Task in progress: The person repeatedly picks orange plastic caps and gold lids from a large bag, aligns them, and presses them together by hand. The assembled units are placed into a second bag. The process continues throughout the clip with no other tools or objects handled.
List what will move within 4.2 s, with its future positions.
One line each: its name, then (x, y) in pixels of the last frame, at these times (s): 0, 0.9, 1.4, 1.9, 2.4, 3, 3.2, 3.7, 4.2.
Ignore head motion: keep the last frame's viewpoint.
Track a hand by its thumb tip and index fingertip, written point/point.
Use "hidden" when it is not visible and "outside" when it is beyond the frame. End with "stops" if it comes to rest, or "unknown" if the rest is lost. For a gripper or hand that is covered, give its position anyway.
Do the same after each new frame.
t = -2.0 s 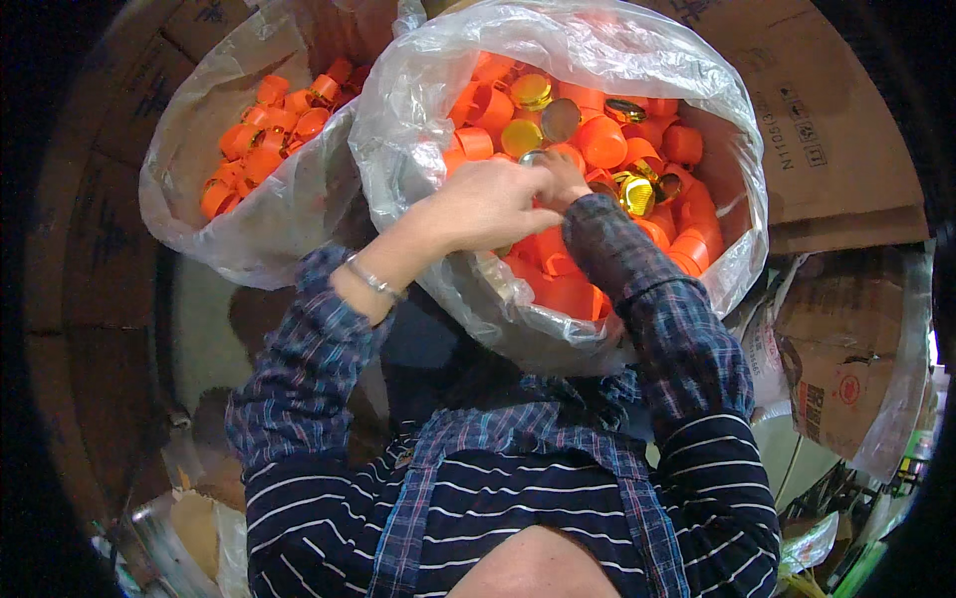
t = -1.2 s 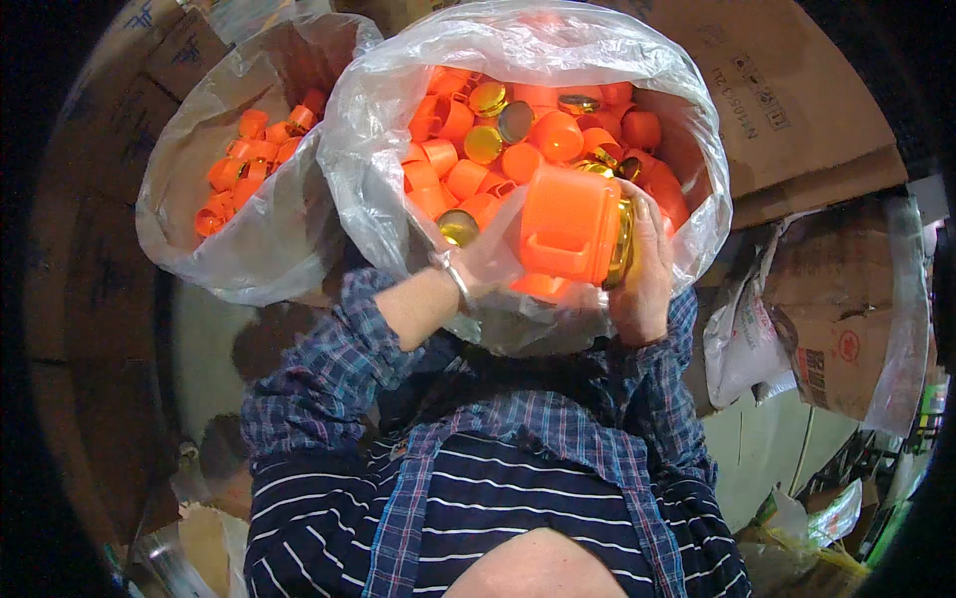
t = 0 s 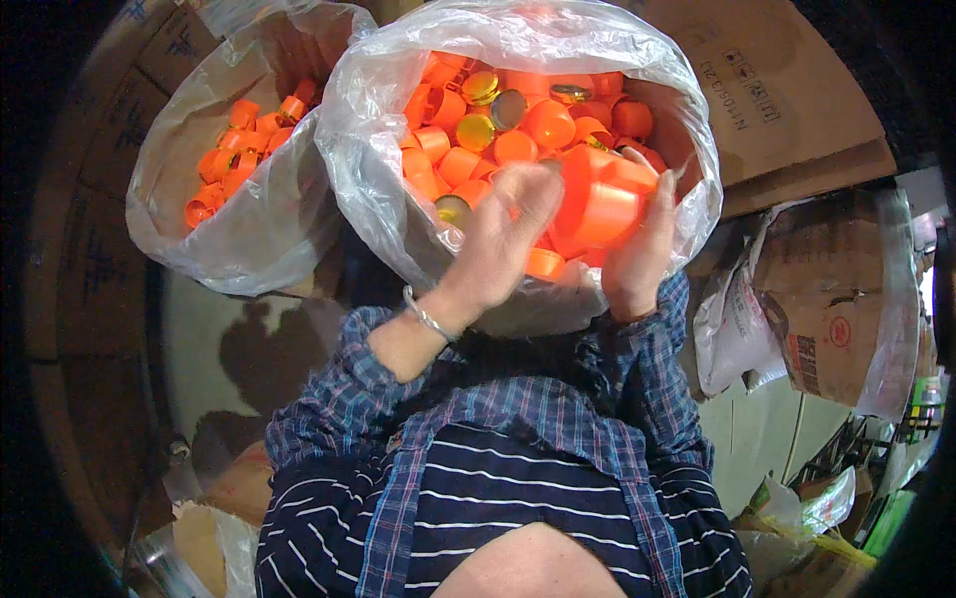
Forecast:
orange plastic cap: (600, 202) (561, 206) (509, 173) (187, 125) hidden hidden hidden hidden hidden
gold lid: hidden (608, 195) (558, 163) hidden hidden hidden hidden hidden hidden
orange plastic cap: hidden hidden hidden hidden (518, 149) (524, 167) (537, 209) (539, 214) (556, 211)
gold lid: hidden hidden hidden hidden (569, 162) (628, 186) (577, 214) (585, 215) hidden
left hand: (556, 180)/(565, 176) (531, 186)/(577, 177) (459, 139)/(505, 122) (185, 93)/(166, 95) (508, 184)/(509, 174) (510, 116)/(510, 127) (514, 137)/(524, 138) (519, 180)/(541, 175) (556, 209)/(564, 201)
right hand: (652, 177)/(618, 150) (576, 199)/(596, 161) (515, 170)/(559, 116) (452, 186)/(471, 161) (583, 150)/(587, 143) (628, 180)/(645, 178) (546, 215)/(591, 197) (553, 236)/(592, 171) (576, 206)/(587, 174)

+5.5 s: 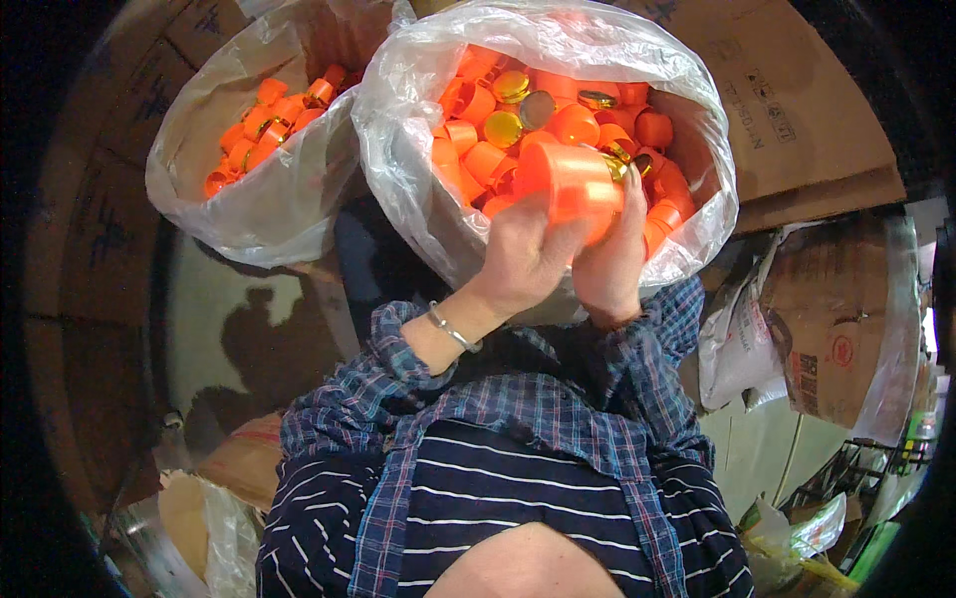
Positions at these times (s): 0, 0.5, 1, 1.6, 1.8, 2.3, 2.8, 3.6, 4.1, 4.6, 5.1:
orange plastic cap: (568, 191) (549, 210) (316, 93) hidden hidden hidden hidden hidden hidden hidden hidden
orange plastic cap: hidden hidden hidden hidden hidden (551, 133) (538, 224) (609, 191) (593, 198) (577, 189) (521, 168)
gold lid: (536, 109) (536, 109) (536, 109) (547, 109) (602, 123) (652, 188) (605, 221) hidden hidden (609, 184) (548, 180)
left hand: (565, 191)/(582, 190) (543, 217)/(558, 194) (343, 100)/(304, 60) (520, 177)/(531, 173) (525, 197)/(547, 196) (532, 123)/(546, 103) (561, 241)/(576, 198) (567, 184)/(567, 170) (591, 199)/(594, 183) (569, 154)/(591, 159) (474, 108)/(510, 107)
right hand: (612, 178)/(593, 153) (579, 195)/(572, 171) (551, 167)/(555, 146) (548, 103)/(556, 92) (601, 120)/(604, 112) (659, 177)/(653, 175) (558, 268)/(599, 170) (622, 179)/(627, 152) (621, 183)/(617, 160) (599, 183)/(621, 149) (542, 199)/(577, 145)

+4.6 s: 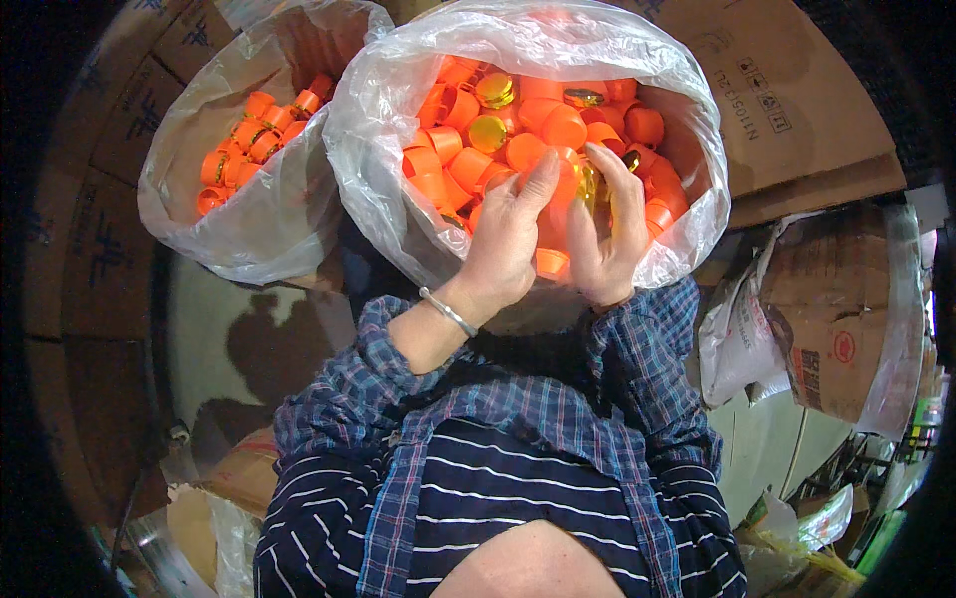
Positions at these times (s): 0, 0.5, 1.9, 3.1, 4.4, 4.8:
orange plastic cap: (554, 199) (495, 180) hidden hidden hidden hidden
gold lid: (589, 191) (526, 189) hidden hidden hidden hidden
orange plastic cap: hidden hidden (505, 171) (561, 208) (549, 196) (495, 156)
gold lid: hidden hidden (595, 130) (602, 215) (596, 181) (544, 152)
left hand: (543, 164)/(569, 166) (442, 122)/(482, 117) (526, 213)/(528, 180) (599, 250)/(558, 193) (518, 175)/(549, 176) (457, 129)/(501, 116)
right hand: (576, 192)/(600, 154) (517, 212)/(551, 153) (573, 162)/(594, 114) (607, 199)/(591, 165) (563, 187)/(586, 149) (507, 173)/(546, 104)

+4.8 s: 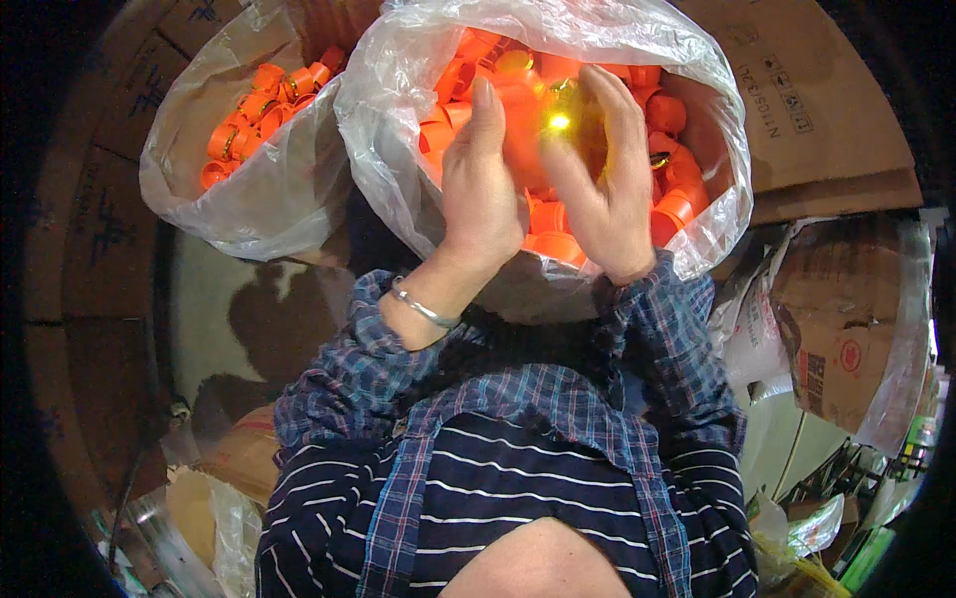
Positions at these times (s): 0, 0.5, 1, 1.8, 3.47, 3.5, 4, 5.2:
orange plastic cap: (523, 135) (438, 158) hidden hidden hidden hidden hidden hidden
gold lid: (575, 135) (476, 173) hidden hidden hidden hidden hidden hidden
orange plastic cap: hidden hidden hidden (605, 160) (554, 212) (545, 212) (309, 70) hidden
gold lid: hidden hidden hidden (655, 183) (602, 209) (590, 215) (349, 74) hidden
left hand: (483, 104)/(529, 94) (394, 105)/(435, 98) (539, 167)/(543, 143) (585, 113)/(608, 123) (525, 169)/(569, 172) (518, 168)/(565, 171) (298, 50)/(293, 55) (561, 121)/(583, 120)
right hand: (536, 153)/(580, 84) (471, 211)/(502, 119) (649, 165)/(643, 156) (684, 170)/(671, 146) (563, 210)/(605, 157) (553, 219)/(599, 161) (568, 166)/(587, 115) (648, 143)/(635, 129)

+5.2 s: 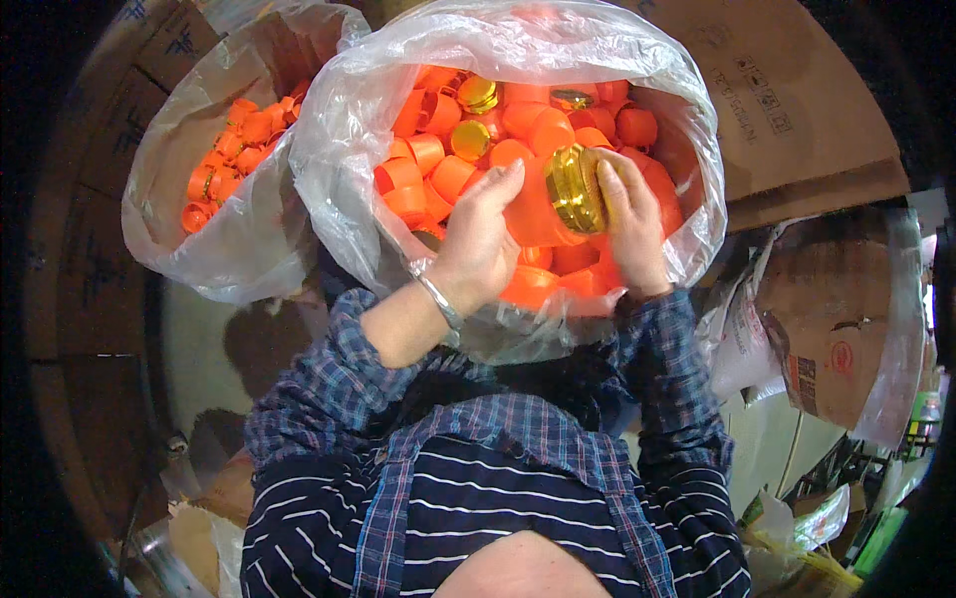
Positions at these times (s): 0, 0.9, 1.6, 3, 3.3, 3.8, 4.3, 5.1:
orange plastic cap: (538, 202) (496, 240) (515, 240) (543, 256) (528, 245) (521, 248) (508, 217) (503, 225)
gold lid: (578, 188) (536, 242) hidden (579, 276) (569, 253) (567, 241) (562, 233) (552, 220)
left hand: (512, 157)/(538, 153) (488, 212)/(498, 197) (544, 256)/(543, 245) (570, 317)/(542, 230) (563, 294)/(522, 214) (503, 224)/(525, 213) (482, 208)/(507, 192) (474, 198)/(513, 185)
right hand: (608, 170)/(595, 155) (496, 252)/(531, 191) (571, 192)/(538, 183) (599, 198)/(546, 214) (610, 205)/(561, 196) (551, 225)/(566, 189) (532, 204)/(540, 169) (537, 220)/(551, 173)

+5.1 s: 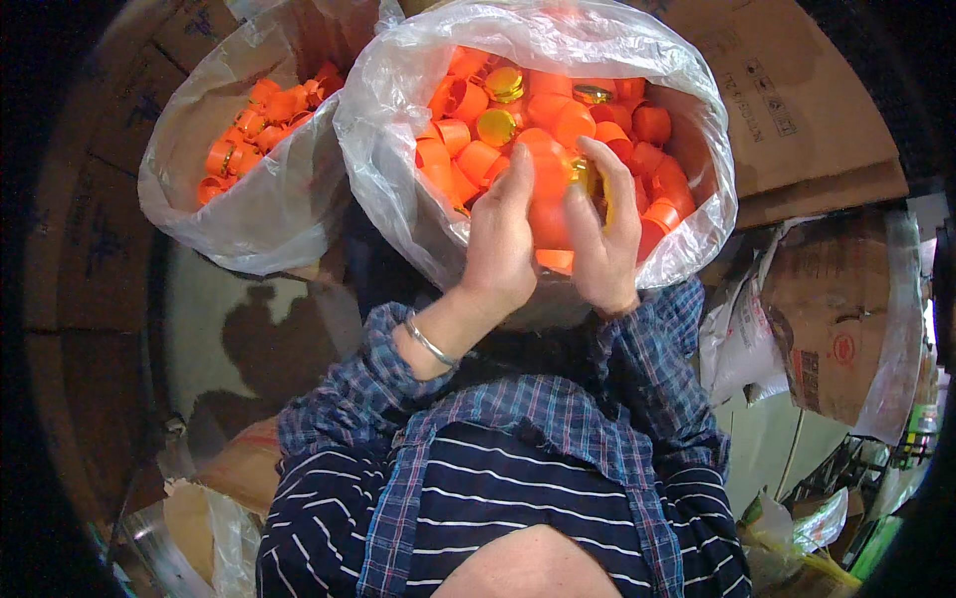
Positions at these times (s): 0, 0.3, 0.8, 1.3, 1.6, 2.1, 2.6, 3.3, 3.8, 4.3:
orange plastic cap: (544, 190) (527, 223) (483, 192) hidden hidden hidden hidden hidden hidden hidden
gold lid: (589, 187) (559, 233) (514, 208) hidden hidden hidden hidden hidden hidden hidden
orange plastic cap: hidden hidden hidden hidden hidden hidden (576, 197) (570, 231) (592, 197) (586, 217)
gold lid: hidden hidden hidden hidden hidden (577, 152) (639, 197) (614, 245) (632, 201) (600, 251)
left hand: (520, 162)/(551, 157) (495, 166)/(541, 164) (445, 149)/(491, 145) (347, 93)/(343, 81) (561, 232)/(564, 208) (548, 281)/(574, 265) (574, 205)/(593, 183) (601, 254)/(615, 226) (623, 212)/(599, 183) (610, 277)/(583, 186)
right hand: (576, 185)/(589, 145) (535, 224)/(563, 166) (486, 208)/(522, 139) (581, 225)/(585, 207) (580, 240)/(580, 230) (584, 152)/(593, 148) (670, 183)/(643, 159) (573, 261)/(619, 180) (647, 187)/(611, 168) (635, 197)/(612, 178)

